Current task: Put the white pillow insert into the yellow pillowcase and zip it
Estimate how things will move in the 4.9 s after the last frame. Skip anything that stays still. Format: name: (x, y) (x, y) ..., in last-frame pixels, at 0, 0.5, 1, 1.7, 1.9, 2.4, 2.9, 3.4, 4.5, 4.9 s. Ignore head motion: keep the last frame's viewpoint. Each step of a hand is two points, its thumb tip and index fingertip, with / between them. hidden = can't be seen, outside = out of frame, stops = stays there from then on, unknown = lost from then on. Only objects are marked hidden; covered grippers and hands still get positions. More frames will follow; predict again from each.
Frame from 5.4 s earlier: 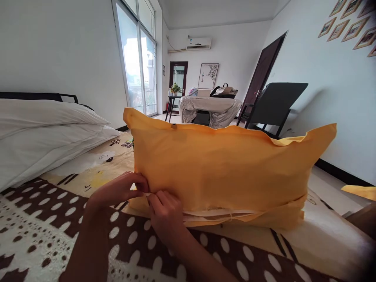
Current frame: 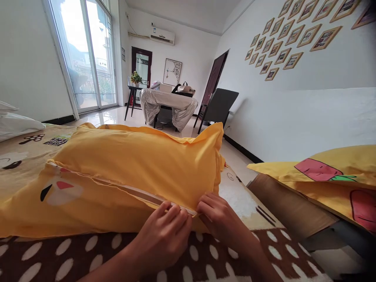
left hand: (183, 226)/(190, 216) (184, 234)/(188, 224) (179, 217)/(183, 223) (181, 221)/(182, 231) (181, 220)/(180, 231) (172, 213)/(172, 225) (162, 206)/(158, 220) (145, 194)/(139, 209) (137, 173)/(135, 180) (137, 182)/(139, 187)
right hand: (201, 207)/(203, 220) (202, 217)/(199, 217) (199, 214)/(201, 218) (196, 216)/(197, 224) (195, 218)/(195, 224) (180, 225)/(190, 223) (188, 216)/(191, 224) (180, 210)/(191, 224) (190, 209)/(190, 217) (198, 203)/(193, 209)

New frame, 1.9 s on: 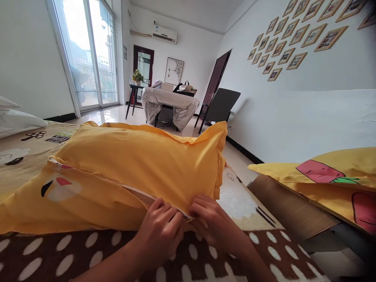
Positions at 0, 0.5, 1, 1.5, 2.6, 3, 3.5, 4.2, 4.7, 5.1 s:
pillow in yellow zippered pillowcase: (133, 177) (133, 177) (134, 176) (135, 175) (137, 175) (134, 175) (116, 188) (116, 188) stops
left hand: (181, 218)/(180, 230) (172, 212)/(171, 224) (162, 205)/(158, 218) (145, 193)/(140, 207) (137, 172)/(135, 178) (137, 181)/(139, 185) (170, 218)/(175, 222) (171, 215)/(173, 224) (149, 218)/(152, 231) (131, 217)/(130, 230)
right hand: (195, 217)/(195, 223) (180, 224)/(190, 222) (188, 215)/(191, 223) (180, 208)/(190, 223) (190, 208)/(190, 216) (198, 202)/(193, 208) (214, 198)/(209, 197) (178, 217)/(176, 225) (181, 219)/(178, 230) (184, 224)/(187, 236)

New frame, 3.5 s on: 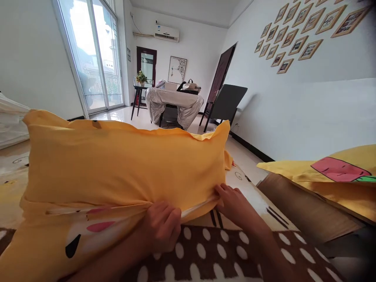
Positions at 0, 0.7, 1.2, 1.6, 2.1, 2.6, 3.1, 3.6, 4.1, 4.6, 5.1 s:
pillow in yellow zippered pillowcase: (125, 186) (124, 187) (126, 189) (124, 190) (120, 192) (130, 192) (133, 189) (131, 190) (124, 188) (135, 186) (137, 186)
left hand: (177, 216)/(183, 221) (178, 214)/(181, 223) (157, 216)/(159, 228) (139, 214)/(139, 228) (133, 226)/(139, 234) (129, 181)/(123, 193) (121, 173)/(120, 181) (84, 178)/(85, 186) (78, 178)/(79, 189) (78, 178)/(79, 188) (62, 179)/(62, 188)
right hand: (221, 197)/(216, 196) (185, 216)/(183, 223) (188, 217)/(185, 228) (192, 222)/(194, 235) (182, 213)/(179, 217) (138, 187)/(138, 190) (136, 181)/(133, 179) (133, 181)/(135, 185) (89, 176)/(91, 180) (91, 185)/(94, 182) (90, 181)/(87, 184)

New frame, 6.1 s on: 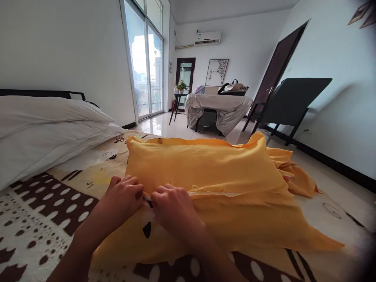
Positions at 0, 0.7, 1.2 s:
left hand: (139, 194)/(135, 205) (128, 188)/(129, 186) (139, 195)/(133, 201)
right hand: (158, 204)/(158, 209) (143, 212)/(156, 210) (158, 206)/(157, 208)

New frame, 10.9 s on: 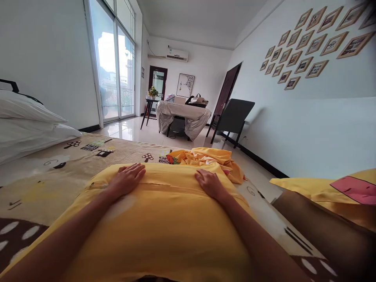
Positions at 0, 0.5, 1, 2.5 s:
left hand: (143, 171)/(145, 166) (137, 172)/(139, 166) (136, 172)/(138, 167) (159, 176)/(164, 167)
right hand: (196, 174)/(195, 172) (225, 178)/(220, 180) (219, 198)/(226, 201) (164, 183)/(164, 173)

